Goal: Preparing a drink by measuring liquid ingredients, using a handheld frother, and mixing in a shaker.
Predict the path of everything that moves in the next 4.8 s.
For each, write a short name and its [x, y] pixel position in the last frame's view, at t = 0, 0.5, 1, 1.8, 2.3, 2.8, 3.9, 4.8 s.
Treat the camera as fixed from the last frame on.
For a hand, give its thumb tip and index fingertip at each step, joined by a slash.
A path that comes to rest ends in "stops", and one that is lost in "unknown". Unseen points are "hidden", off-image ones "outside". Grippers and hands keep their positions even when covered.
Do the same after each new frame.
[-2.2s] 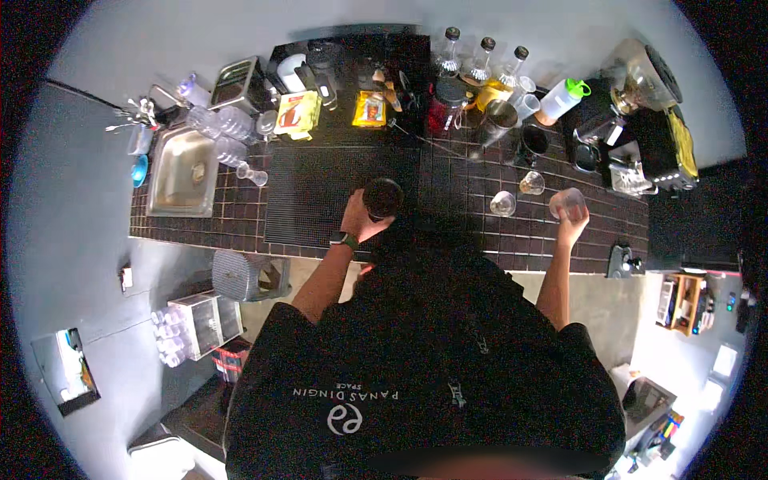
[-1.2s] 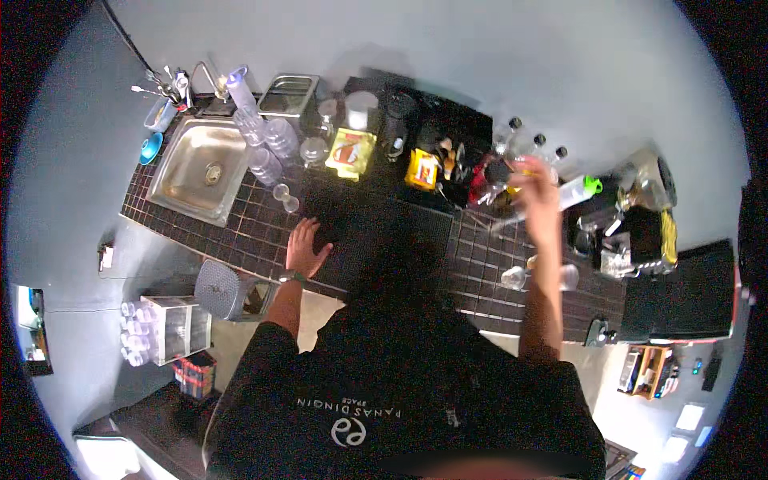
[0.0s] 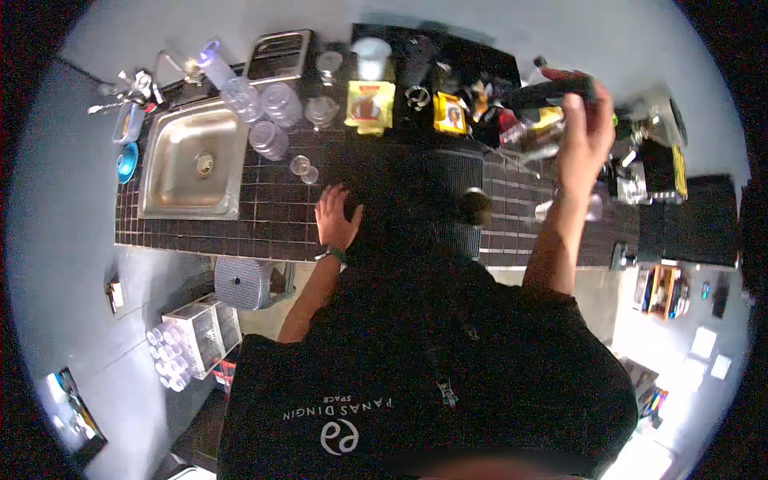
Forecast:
steel shaker cup: [474, 206] [474, 206] [474, 206] [473, 209] [516, 207] [613, 242] [638, 284] [631, 270]
black handheld frother: [552, 92] [502, 196] [497, 197] [502, 201] [556, 238] [648, 325] [653, 332] [654, 320]
left hand: [359, 206]/[345, 191] [360, 205]/[347, 190] [358, 204]/[346, 188] [445, 239]/[448, 186] [508, 229]/[510, 178] [581, 245]/[612, 192] [600, 277]/[624, 243] [600, 255]/[614, 225]
right hand: [560, 92]/[569, 76] [496, 200]/[504, 186] [486, 198]/[496, 187] [490, 203]/[500, 192] [531, 241]/[555, 220] [608, 339]/[648, 321] [624, 347]/[659, 328] [626, 336]/[661, 316]

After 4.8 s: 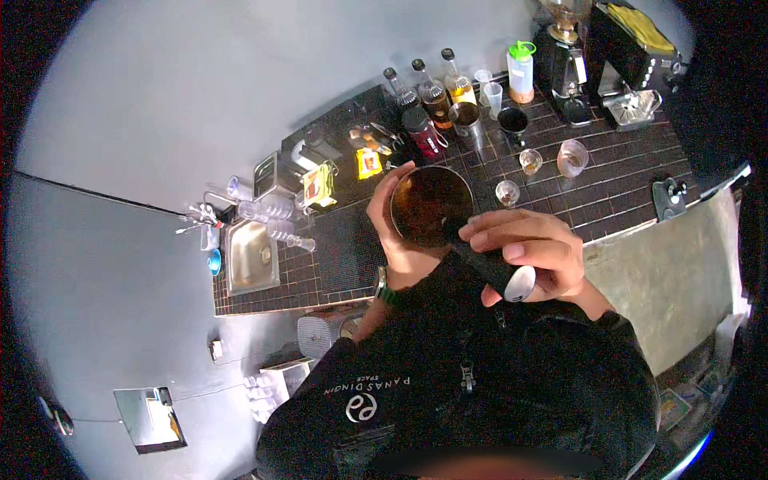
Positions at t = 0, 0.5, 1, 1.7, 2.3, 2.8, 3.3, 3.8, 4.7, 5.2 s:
steel shaker cup: [431, 208] [433, 202] [431, 202] [427, 204] [424, 206] [420, 209] [413, 209] stops
black handheld frother: [492, 264] [517, 231] [523, 226] [510, 230] [505, 231] [504, 235] [498, 234] [491, 230] stops
left hand: [454, 211]/[390, 176] [459, 210]/[393, 173] [464, 222]/[393, 176] [457, 219]/[384, 178] [453, 217]/[384, 180] [450, 217]/[379, 185] [444, 213]/[371, 186] [436, 212]/[367, 185] [433, 209]/[369, 182] [431, 211]/[372, 181]
right hand: [482, 311]/[502, 249] [508, 291]/[540, 209] [518, 286]/[549, 204] [508, 289]/[537, 207] [502, 290]/[530, 207] [497, 293]/[526, 209] [491, 291]/[518, 210] [485, 286]/[513, 204] [483, 289]/[508, 209] [487, 293]/[510, 213]

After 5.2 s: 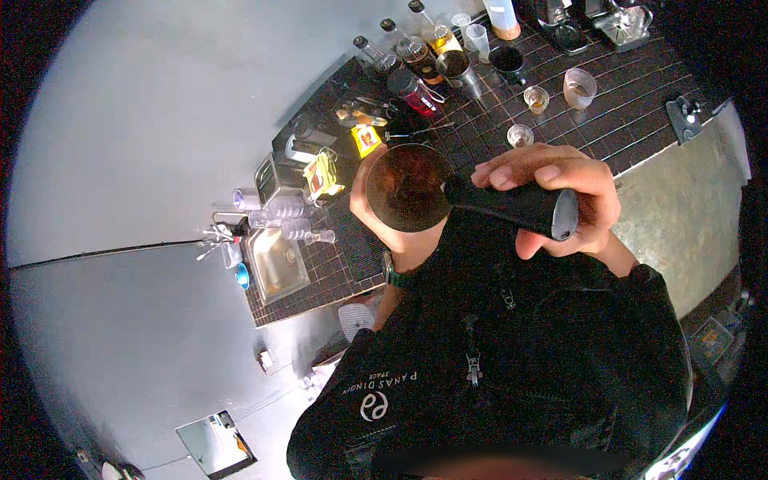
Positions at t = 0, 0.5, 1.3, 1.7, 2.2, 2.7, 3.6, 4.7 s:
steel shaker cup: [410, 187] [410, 186] [412, 186] [411, 186] [410, 185] [412, 185] [419, 192] [417, 171]
black handheld frother: [515, 205] [510, 201] [510, 200] [512, 199] [509, 198] [509, 198] [505, 207] [525, 191]
left hand: [441, 178]/[365, 163] [443, 180]/[361, 164] [447, 181]/[371, 163] [443, 181]/[370, 161] [448, 181]/[368, 163] [446, 181]/[370, 162] [463, 182]/[378, 166] [451, 179]/[377, 148]
right hand: [523, 273]/[537, 175] [517, 269]/[530, 171] [518, 268]/[529, 170] [518, 267]/[530, 168] [515, 263]/[526, 166] [511, 260]/[522, 165] [496, 250]/[502, 174] [527, 252]/[537, 154]

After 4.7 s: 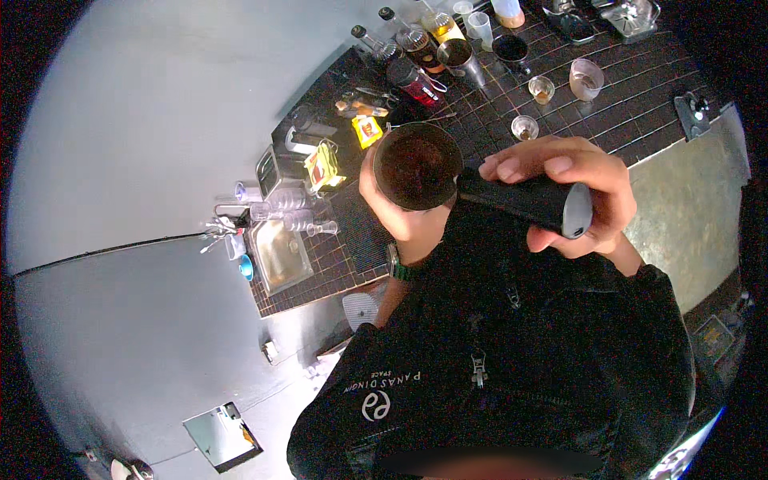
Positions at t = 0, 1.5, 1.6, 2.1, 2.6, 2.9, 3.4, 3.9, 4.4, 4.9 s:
steel shaker cup: [418, 166] [419, 174] [422, 174] [443, 177] [425, 181] [420, 182] [389, 212] [324, 246] [306, 251] [309, 234]
black handheld frother: [528, 199] [499, 200] [498, 198] [495, 185] [484, 197] [465, 198] [414, 226] [302, 285] [284, 290] [262, 284]
left hand: [452, 174]/[375, 143] [462, 187]/[376, 149] [466, 193]/[379, 149] [472, 204]/[413, 143] [463, 187]/[383, 159] [457, 189]/[380, 158] [426, 209]/[343, 198] [349, 236]/[283, 243] [328, 243]/[272, 246] [329, 243]/[286, 223]
right hand: [528, 260]/[542, 162] [502, 257]/[507, 164] [501, 255]/[506, 162] [492, 236]/[493, 145] [478, 246]/[480, 163] [469, 246]/[465, 164] [427, 271]/[418, 193] [329, 318]/[310, 266] [307, 317]/[294, 281] [282, 310]/[270, 268]

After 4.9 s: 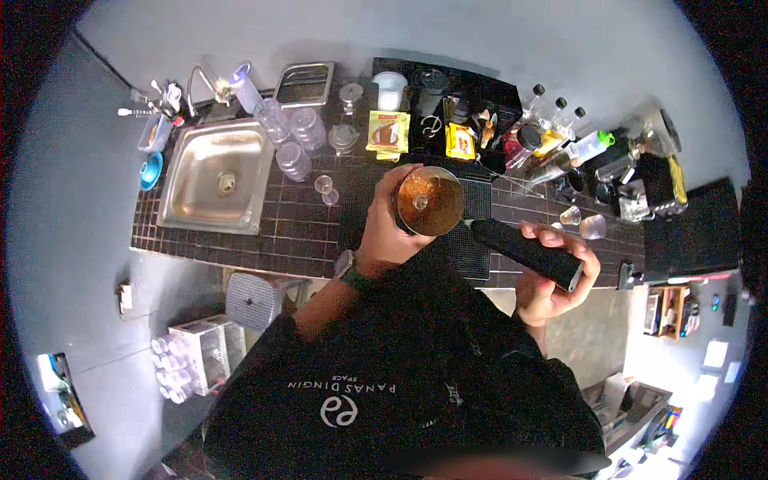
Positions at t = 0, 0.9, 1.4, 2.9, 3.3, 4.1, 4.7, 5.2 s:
steel shaker cup: [427, 202] [414, 188] [394, 171] [352, 189] [406, 216] [513, 229] [524, 226] [516, 231]
black handheld frother: [528, 252] [580, 161] [469, 104] [439, 103] stops
translucent plastic cup: [593, 227] [593, 227] [593, 227] [593, 227] [593, 227] [598, 229] [621, 235] [602, 242]
left hand: [442, 228]/[408, 166] [426, 212]/[392, 160] [417, 193]/[374, 148] [379, 212]/[331, 168] [428, 240]/[386, 192] [518, 248]/[513, 209] [535, 250]/[516, 202] [527, 253]/[507, 205]
right hand: [541, 302]/[575, 246] [617, 182]/[613, 153] [479, 104]/[488, 84] [495, 211]/[499, 206] [538, 255]/[552, 252] [575, 227]/[593, 230] [588, 230]/[613, 227] [569, 239]/[587, 237]

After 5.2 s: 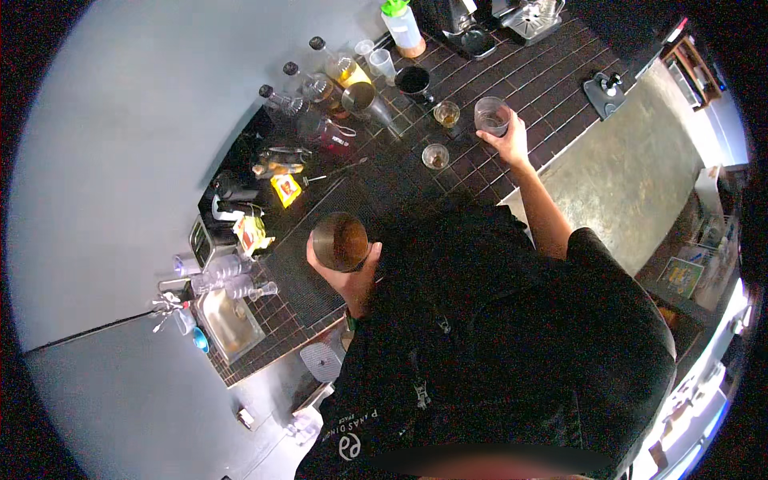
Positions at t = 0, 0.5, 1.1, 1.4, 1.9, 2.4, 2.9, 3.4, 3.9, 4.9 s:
steel shaker cup: [341, 242] [343, 242] [343, 249] [338, 246] [332, 232] [331, 223] [335, 220] [337, 218] stops
small clear glass: [434, 156] [434, 156] [434, 159] [409, 173] [361, 225] [364, 221] [366, 217] [372, 215] [377, 214] [379, 211]
left hand: [375, 244]/[312, 234] [377, 247]/[312, 235] [377, 253]/[313, 244] [369, 249]/[306, 241] [351, 238]/[288, 221] [336, 240]/[300, 210] [329, 236]/[309, 204] [337, 236]/[318, 201] [338, 232]/[325, 200] [343, 233]/[332, 198]
right hand: [478, 133]/[500, 107] [480, 122]/[507, 97] [435, 173]/[436, 142] [420, 189]/[409, 158] [388, 242]/[368, 193] [386, 241]/[367, 193] [382, 241]/[366, 194] [381, 242]/[368, 195] [382, 242]/[368, 192] [383, 239]/[369, 188]

